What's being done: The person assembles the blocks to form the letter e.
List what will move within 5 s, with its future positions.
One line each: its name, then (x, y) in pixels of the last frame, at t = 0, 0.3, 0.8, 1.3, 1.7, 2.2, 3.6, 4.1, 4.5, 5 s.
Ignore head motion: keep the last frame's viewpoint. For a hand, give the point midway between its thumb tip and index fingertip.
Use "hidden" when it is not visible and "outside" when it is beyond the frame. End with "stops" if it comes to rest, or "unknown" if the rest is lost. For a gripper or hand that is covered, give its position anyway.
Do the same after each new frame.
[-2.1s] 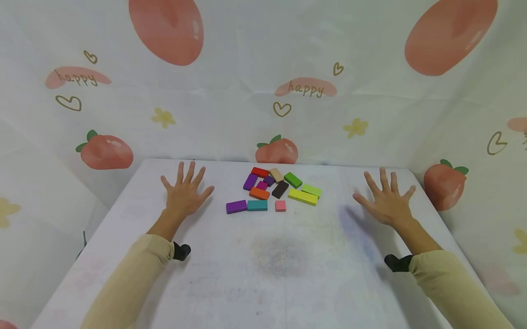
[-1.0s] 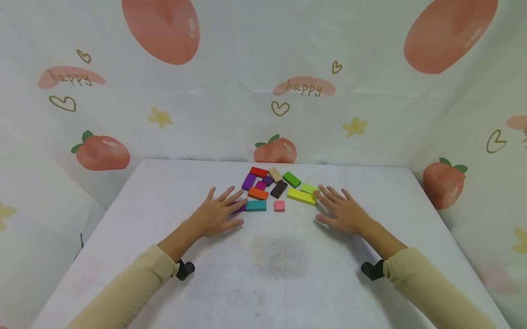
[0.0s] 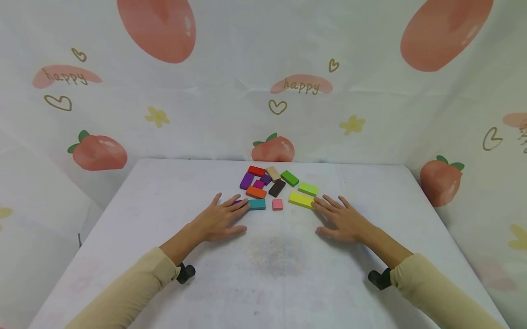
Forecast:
teal block: (257, 205) (258, 206) (267, 215) (275, 221) hidden hidden hidden hidden (288, 236) (286, 236)
long yellow block: (302, 200) (304, 206) (307, 216) (310, 224) (311, 229) (312, 235) stops
right hand: (313, 218) (315, 224) (320, 235) (324, 244) (327, 250) (329, 254) stops

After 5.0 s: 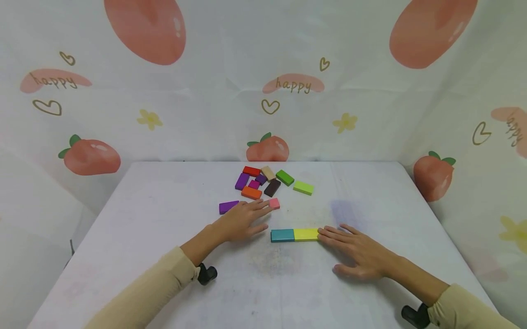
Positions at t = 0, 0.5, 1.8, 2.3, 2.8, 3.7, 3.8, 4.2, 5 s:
small pink block: (274, 204) (275, 204) (261, 219) (259, 230) (262, 235) (266, 237) stops
left hand: (268, 221) (272, 210) (255, 227) (254, 240) (256, 245) (260, 248) stops

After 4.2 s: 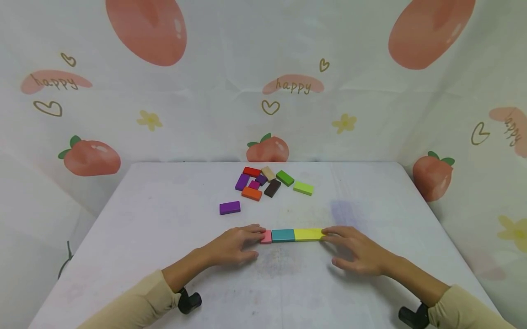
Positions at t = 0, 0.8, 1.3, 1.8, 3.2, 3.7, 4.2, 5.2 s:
right hand: (325, 252) (325, 252) (325, 252) (326, 252) (320, 223) (314, 196) (306, 191) (309, 202)

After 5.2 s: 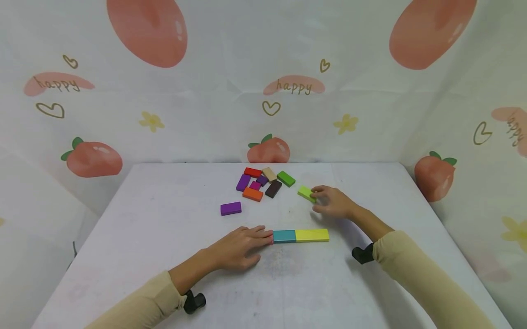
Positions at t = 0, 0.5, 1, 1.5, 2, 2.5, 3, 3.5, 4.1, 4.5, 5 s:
light lime block: (308, 195) (312, 200) (316, 206) (318, 210) (320, 215) stops
right hand: (310, 202) (314, 208) (319, 213) (327, 217) (329, 223) (329, 227) stops

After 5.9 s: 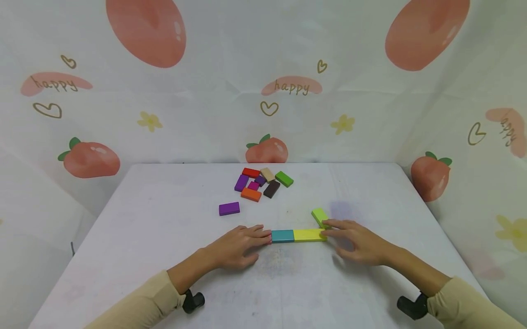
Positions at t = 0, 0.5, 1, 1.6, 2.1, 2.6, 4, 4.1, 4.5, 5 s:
dark brown block: (272, 189) (272, 189) (272, 189) (272, 189) (273, 187) (282, 195) (293, 204) (294, 204) (298, 203) (303, 203)
left hand: (264, 250) (264, 249) (267, 245) (270, 208) (272, 201) (277, 208) (285, 203) (286, 203) (290, 201) (296, 202)

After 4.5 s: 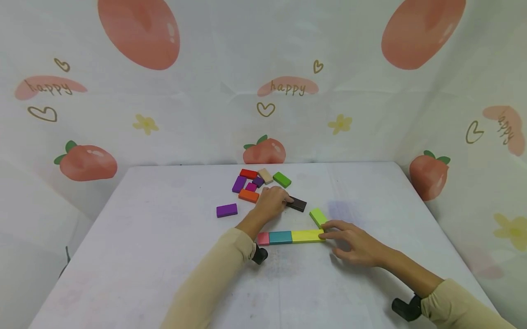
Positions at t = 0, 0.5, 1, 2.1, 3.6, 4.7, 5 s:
green block: (282, 179) (282, 179) (282, 179) (282, 179) (282, 187) (277, 199) (279, 200)
left hand: (288, 202) (294, 203) (296, 204) (299, 204) (277, 193) (270, 210) (273, 211)

